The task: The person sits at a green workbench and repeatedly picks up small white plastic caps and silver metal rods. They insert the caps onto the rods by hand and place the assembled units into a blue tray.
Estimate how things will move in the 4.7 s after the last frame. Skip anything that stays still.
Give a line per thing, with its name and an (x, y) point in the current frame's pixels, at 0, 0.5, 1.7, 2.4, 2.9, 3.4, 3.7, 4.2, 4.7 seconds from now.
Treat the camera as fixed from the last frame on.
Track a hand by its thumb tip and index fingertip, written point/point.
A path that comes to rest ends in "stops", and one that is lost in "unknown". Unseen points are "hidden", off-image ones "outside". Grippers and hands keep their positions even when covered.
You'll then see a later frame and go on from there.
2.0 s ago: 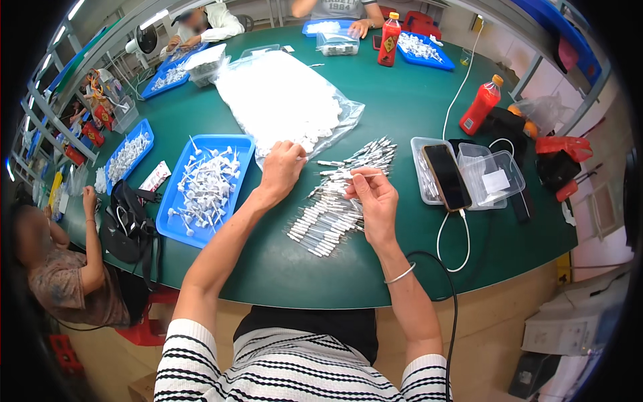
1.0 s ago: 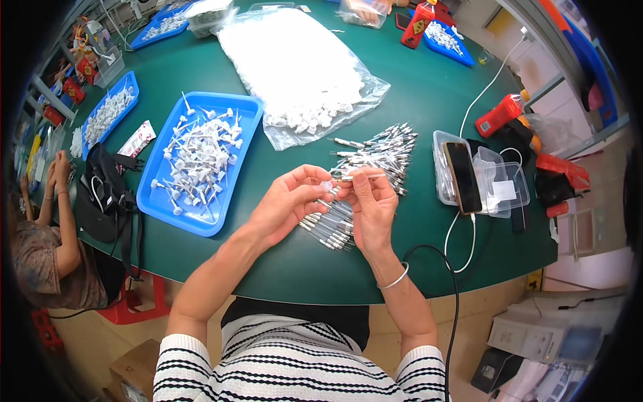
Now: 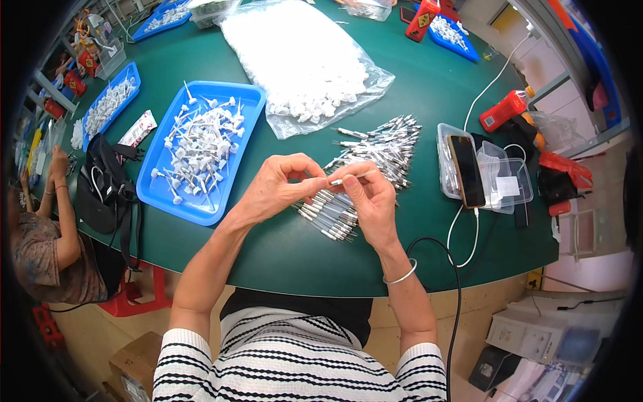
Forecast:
thin silver metal rod with white end: (351, 179) (351, 178) (356, 178) (365, 174) (368, 175) (368, 175) (364, 177) stops
left hand: (323, 183)/(322, 186) (323, 175)/(323, 179) (323, 173)/(326, 173) (319, 165)/(326, 166) (318, 166)/(329, 153) (320, 168)/(333, 162) stops
right hand: (349, 177)/(340, 175) (348, 177)/(342, 174) (346, 180)/(345, 169) (357, 176)/(355, 167) (358, 176)/(357, 169) (355, 176)/(355, 169) (349, 177)/(350, 171) stops

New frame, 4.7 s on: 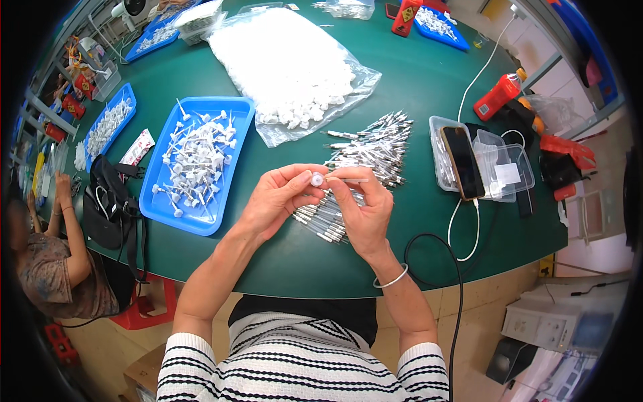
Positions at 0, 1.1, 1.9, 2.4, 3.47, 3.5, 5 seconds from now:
left hand: (307, 173)/(323, 169) (307, 171)/(324, 172) (310, 174)/(325, 178) (309, 173)/(326, 177) (309, 178)/(321, 184) stops

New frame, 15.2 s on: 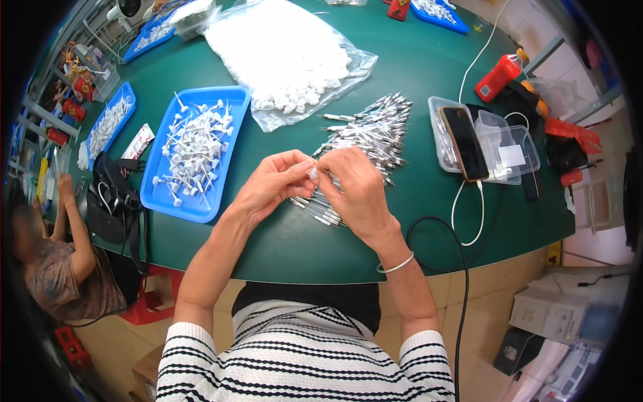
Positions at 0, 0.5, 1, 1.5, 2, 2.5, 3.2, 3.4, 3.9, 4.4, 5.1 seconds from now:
thin silver metal rod with white end: hidden hidden hidden (335, 170) (335, 170) (334, 171) (354, 150) (347, 150) (337, 154) (343, 152) (337, 154)
left hand: (308, 161)/(315, 169) (308, 161)/(314, 169) (307, 161)/(314, 169) (306, 159)/(315, 164) (306, 159)/(314, 163) (305, 158)/(315, 161) (309, 158)/(317, 155) (310, 161)/(315, 155) (307, 154)/(310, 151) (298, 149)/(301, 147) (308, 160)/(308, 160)
right hand: (324, 176)/(324, 165) (326, 177)/(324, 164) (322, 178)/(322, 166) (324, 171)/(329, 167) (325, 170)/(330, 167) (324, 171)/(327, 166) (336, 155)/(333, 146) (335, 155)/(328, 146) (329, 158)/(321, 145) (336, 154)/(330, 145) (332, 157)/(324, 153)

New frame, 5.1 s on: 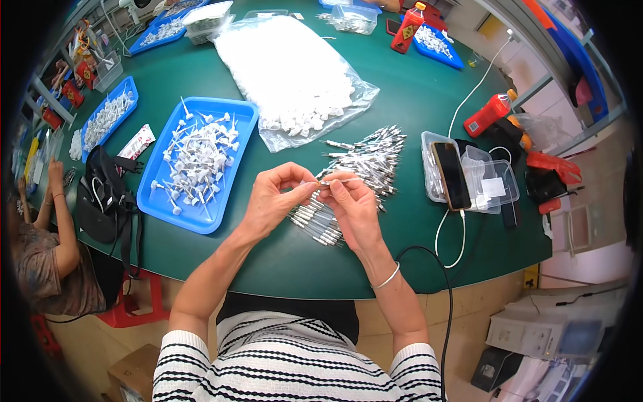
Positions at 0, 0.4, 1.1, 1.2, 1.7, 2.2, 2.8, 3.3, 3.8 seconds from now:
left hand: (315, 184)/(313, 183) (307, 177)/(309, 177) (309, 181)/(310, 187) (304, 177)/(305, 183) (310, 181)/(311, 189) (312, 181)/(315, 186) (310, 180)/(314, 188) (308, 181)/(310, 186) (304, 173)/(315, 169)
right hand: (337, 183)/(329, 178) (339, 184)/(332, 177) (329, 195)/(326, 185) (330, 194)/(328, 185) (330, 196)/(327, 186) (337, 190)/(336, 180) (337, 190)/(336, 180) (332, 193)/(330, 184) (340, 189)/(338, 177)

